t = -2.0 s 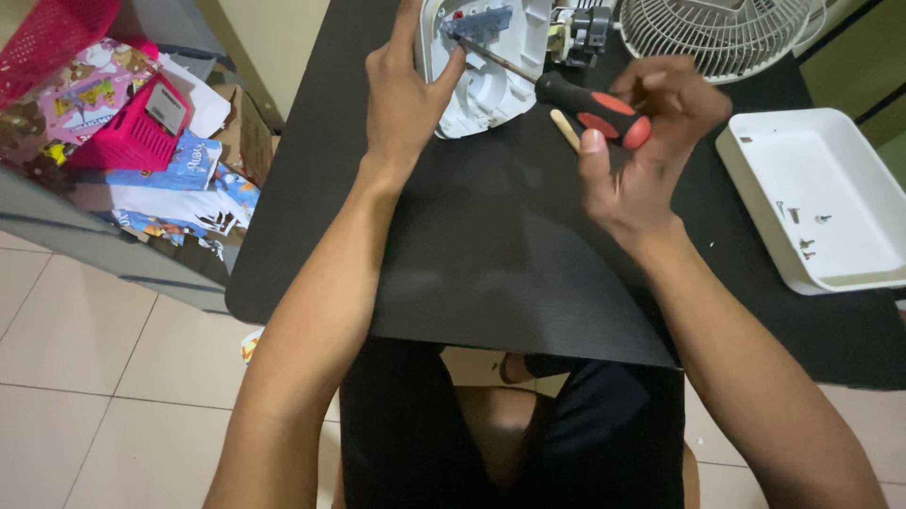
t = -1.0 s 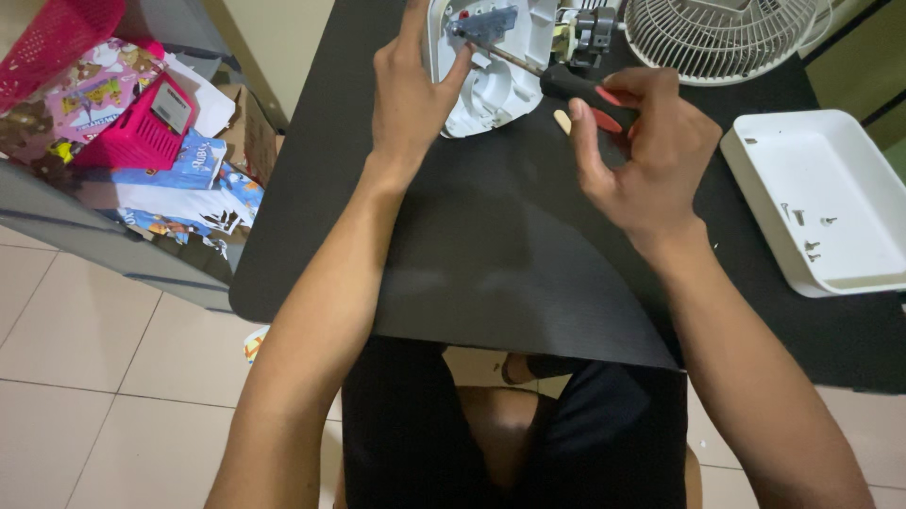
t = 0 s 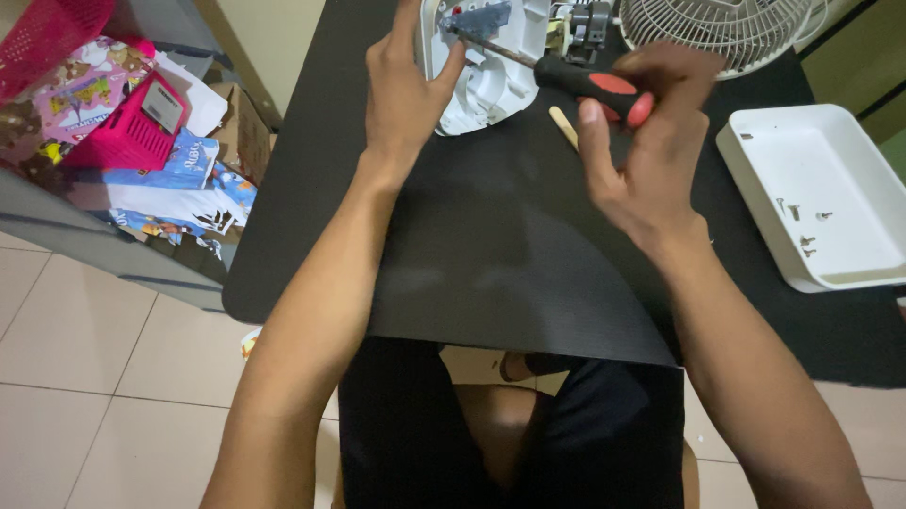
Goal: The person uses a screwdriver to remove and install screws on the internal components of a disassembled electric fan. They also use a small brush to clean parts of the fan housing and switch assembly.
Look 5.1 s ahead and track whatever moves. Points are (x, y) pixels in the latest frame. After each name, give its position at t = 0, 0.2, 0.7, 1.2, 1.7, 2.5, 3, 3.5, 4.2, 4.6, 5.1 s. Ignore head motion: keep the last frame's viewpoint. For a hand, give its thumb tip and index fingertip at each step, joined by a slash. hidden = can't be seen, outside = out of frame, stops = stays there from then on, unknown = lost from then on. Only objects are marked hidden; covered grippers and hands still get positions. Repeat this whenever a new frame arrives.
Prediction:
red and black screwdriver: (552, 71) (555, 69) (556, 69) (552, 73) (555, 72) (556, 75) (552, 83) (552, 85) (685, 28) (683, 54) (668, 90)
left hand: (461, 45)/outside (462, 46)/outside (461, 45)/outside (461, 45)/outside (461, 45)/outside (462, 46)/outside (463, 47)/outside (463, 46)/outside (468, 41)/(442, 8) (446, 39)/(433, 6) (445, 38)/(431, 8)
right hand: (594, 98)/(638, 72) (586, 97)/(635, 72) (591, 90)/(628, 80) (593, 86)/(633, 73) (591, 92)/(633, 75) (579, 99)/(628, 76) (563, 102)/(605, 85) (566, 99)/(597, 91) (699, 34)/(706, 24) (695, 70)/(708, 49) (667, 106)/(682, 88)

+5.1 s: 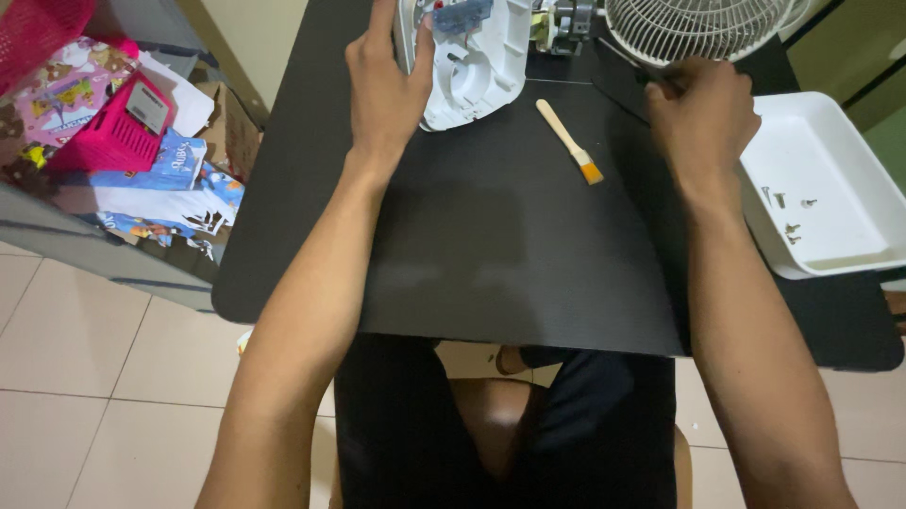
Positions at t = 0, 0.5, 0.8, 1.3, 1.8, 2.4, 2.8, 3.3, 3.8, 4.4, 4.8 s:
red and black screwdriver: (653, 75) (631, 87) (636, 94) stops
small wooden brush: (571, 141) (571, 141) (557, 125) (566, 68) (510, 25) (478, 39) (497, 40) (530, 23) (530, 38) (520, 36) (524, 46)
left hand: (427, 26)/outside (427, 26)/outside (424, 26)/outside (425, 22)/outside (428, 28)/outside (439, 42)/outside stops
right hand: (653, 91)/(668, 73) (618, 100)/(651, 76) (544, 133)/(566, 109) (567, 84)/(569, 51) (521, 37)/(513, 16) (489, 58)/(483, 38) (506, 45)/(501, 27) (542, 29)/(538, 12) (542, 33)/(535, 25) (527, 39)/(521, 30) (533, 40)/(527, 37)

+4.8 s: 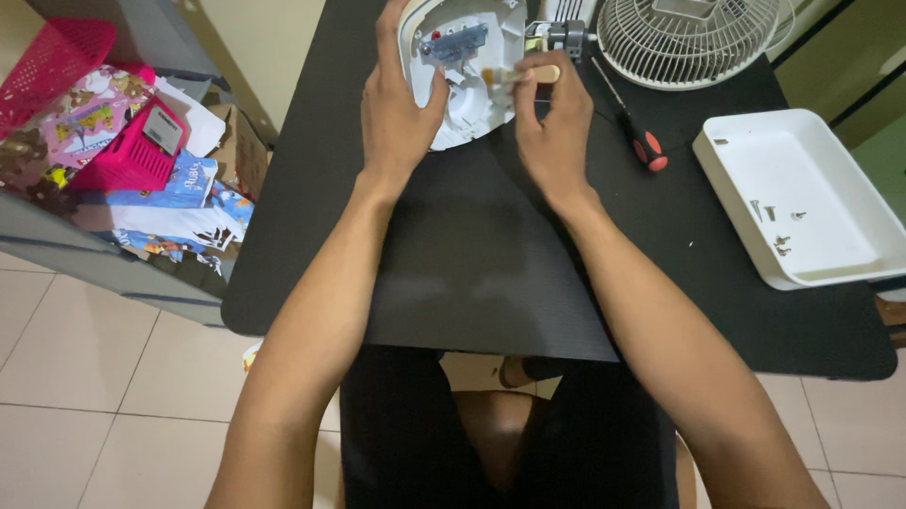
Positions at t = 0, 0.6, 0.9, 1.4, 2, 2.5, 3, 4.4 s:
small wooden brush: (520, 75) (523, 85) (530, 69) (522, 89) (522, 91) (512, 95) (457, 95) (454, 125)
left hand: (439, 71)/(402, 2) (438, 72)/(396, 3) (437, 73)/(395, 4) (437, 73)/(397, 8) (437, 72)/(396, 7) (436, 72)/(391, 4) (404, 61)/(386, 3) (397, 57)/(420, 33)
right hand: (528, 69)/(523, 66) (530, 77)/(530, 72) (537, 72)/(536, 69) (528, 81)/(523, 79) (528, 82)/(522, 87) (517, 75)/(523, 72) (460, 117)/(455, 90) (461, 123)/(448, 118)

